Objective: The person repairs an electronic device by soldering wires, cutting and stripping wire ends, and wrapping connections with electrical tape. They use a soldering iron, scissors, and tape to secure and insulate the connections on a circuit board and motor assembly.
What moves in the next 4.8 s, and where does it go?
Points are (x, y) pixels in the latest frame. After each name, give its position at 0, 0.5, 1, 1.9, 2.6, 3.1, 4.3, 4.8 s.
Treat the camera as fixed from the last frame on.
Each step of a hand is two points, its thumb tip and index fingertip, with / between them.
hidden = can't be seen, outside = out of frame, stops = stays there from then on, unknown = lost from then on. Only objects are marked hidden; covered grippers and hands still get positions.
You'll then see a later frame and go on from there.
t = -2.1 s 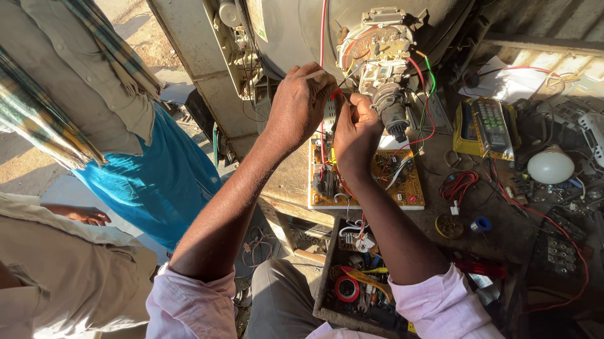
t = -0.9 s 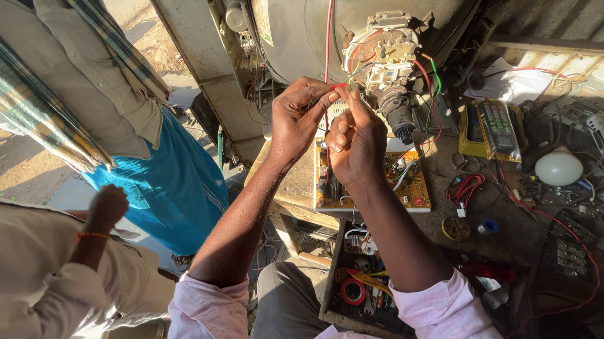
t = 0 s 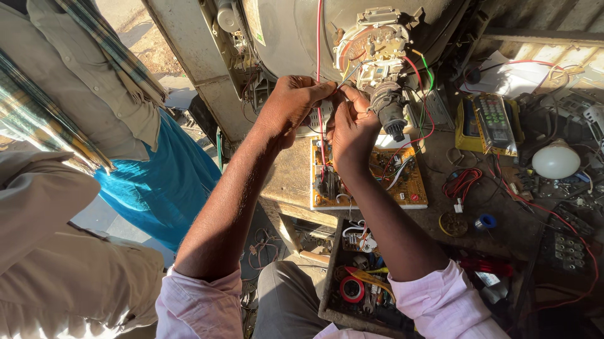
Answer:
left hand: (333, 85)/(331, 95) (332, 90)/(333, 82) (331, 92)/(327, 88) (328, 88)/(332, 99) (336, 97)/(333, 88) (342, 93)/(343, 89) unknown
right hand: (338, 103)/(339, 87) (340, 100)/(337, 98) (337, 99)/(335, 99) (341, 94)/(337, 93) (349, 98)/(341, 91) (345, 98)/(341, 92) (371, 175)/(375, 160) (430, 283)/(429, 270)

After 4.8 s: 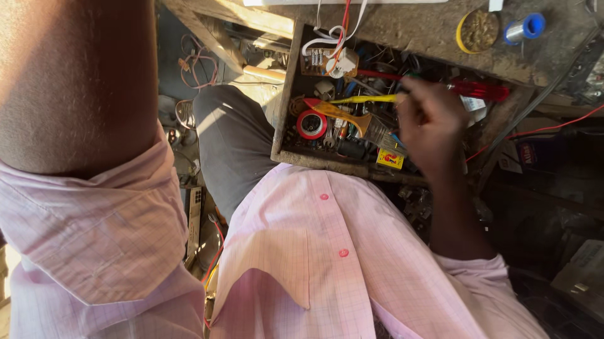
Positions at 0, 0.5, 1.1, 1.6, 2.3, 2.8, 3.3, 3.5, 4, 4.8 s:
roll of red electrical tape: (311, 124) (309, 127) (341, 95) (352, 109) (338, 93) (329, 93) (322, 88) (327, 91) (326, 95) (321, 88)
right hand: (401, 96)/(404, 81) (327, 135)/(317, 133) (338, 127)/(344, 115) (359, 104)/(358, 88) (352, 113)/(368, 90) (350, 113)/(355, 123) (361, 111)/(381, 113) (353, 111)/(371, 108) (352, 110)/(358, 121) (345, 113)/(369, 103)

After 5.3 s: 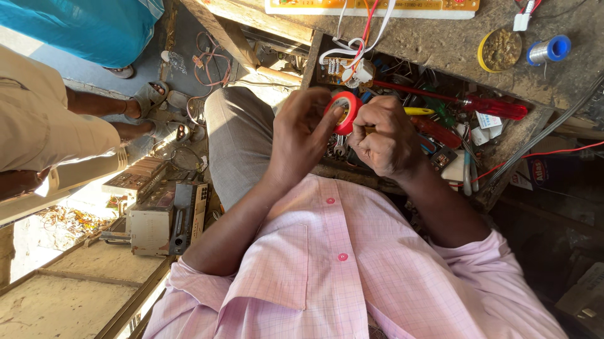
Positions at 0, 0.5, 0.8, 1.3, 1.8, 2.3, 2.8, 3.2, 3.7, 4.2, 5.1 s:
roll of red electrical tape: (343, 112) (334, 100) (323, 92) (309, 86) (310, 95) (309, 107) (308, 99) (268, 53) (343, 143) stops
short strip of red tape: hidden hidden hidden hidden hidden hidden hidden (375, 120) (378, 107) (442, 65) outside
left hand: (342, 110)/(331, 91) (327, 89)/(328, 98) (318, 82)/(325, 89) (305, 82)/(312, 69) (318, 94)/(314, 72) (322, 105)/(319, 71) (307, 96)/(313, 95) (269, 48)/(254, 32) (374, 120)/(383, 84) (437, 72)/(455, 52) outside
right hand: (355, 118)/(365, 136) (349, 126)/(362, 140) (353, 130)/(365, 148) (350, 144)/(386, 133) (334, 111)/(347, 95) (335, 114)/(346, 99) (343, 91)/(365, 110) (373, 112)/(397, 106) (381, 97)/(404, 82) (452, 72)/(447, 23) outside

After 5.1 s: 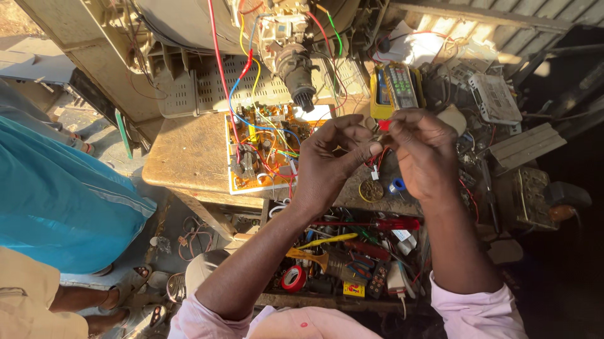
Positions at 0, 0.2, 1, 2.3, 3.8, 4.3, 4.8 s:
short strip of red tape: (384, 125) (388, 83) (335, 56) (347, 60) (351, 56) (333, 57) (336, 53)
thin red wire: (332, 58) (332, 58) (337, 54) (340, 57) (342, 56) (336, 54) (339, 48)
left hand: (373, 143)/(359, 117) (365, 104)/(335, 94) (348, 71)/(348, 69) (349, 76)/(344, 60) (350, 76)/(342, 57) (339, 68)/(343, 66) (343, 67)/(344, 70)
right hand: (397, 127)/(396, 120) (397, 85)/(398, 80) (346, 50)/(349, 37) (356, 59)/(361, 33) (357, 57)/(360, 37) (348, 56)/(352, 41) (347, 49)/(357, 37)

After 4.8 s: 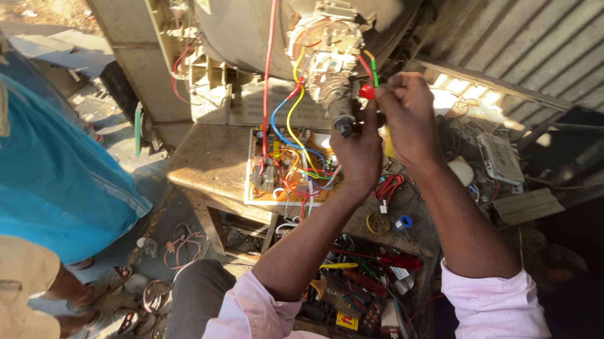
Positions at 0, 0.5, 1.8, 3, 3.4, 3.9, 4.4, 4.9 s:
left hand: (372, 105)/(372, 108) (380, 112)/(374, 97) (369, 107)/(373, 105) (364, 109)/(365, 110) (368, 109)/(371, 117) (378, 119)/(372, 103) (370, 114)/(367, 97) (363, 104)/(368, 105)
right hand: (377, 90)/(388, 82) (384, 92)/(401, 84) (384, 97)/(389, 83) (384, 95)/(389, 88) (371, 95)/(368, 97) (375, 99)/(371, 91) (377, 99)/(389, 80) (380, 98)/(389, 76)

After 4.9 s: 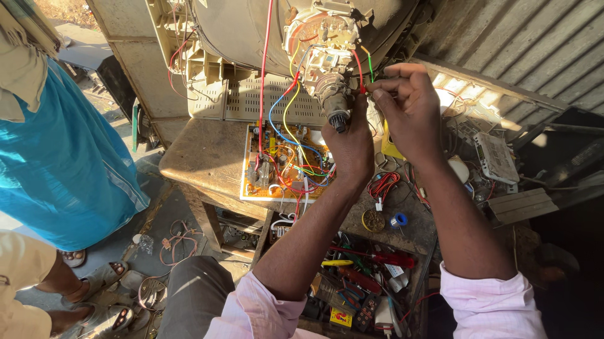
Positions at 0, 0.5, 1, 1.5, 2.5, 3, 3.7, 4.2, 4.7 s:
thin red wire: (362, 87) (379, 80) (376, 81) (382, 78) (391, 114) (398, 138) (398, 142) hidden hidden
left hand: (361, 99)/(366, 101) (374, 99)/(373, 103) (373, 107)/(374, 106) (381, 101)/(377, 104) (390, 125)/(386, 122) (404, 149)/(389, 136) (248, 153)/(245, 150) (213, 173)/(207, 167) (206, 174)/(200, 165)
right hand: (378, 94)/(387, 72) (381, 90)/(388, 78) (387, 98)/(390, 96) (385, 89)/(380, 84) (379, 100)/(386, 96) (391, 117)/(394, 112) (417, 150)/(417, 143) (398, 320)/(405, 311) (406, 218)/(409, 216)

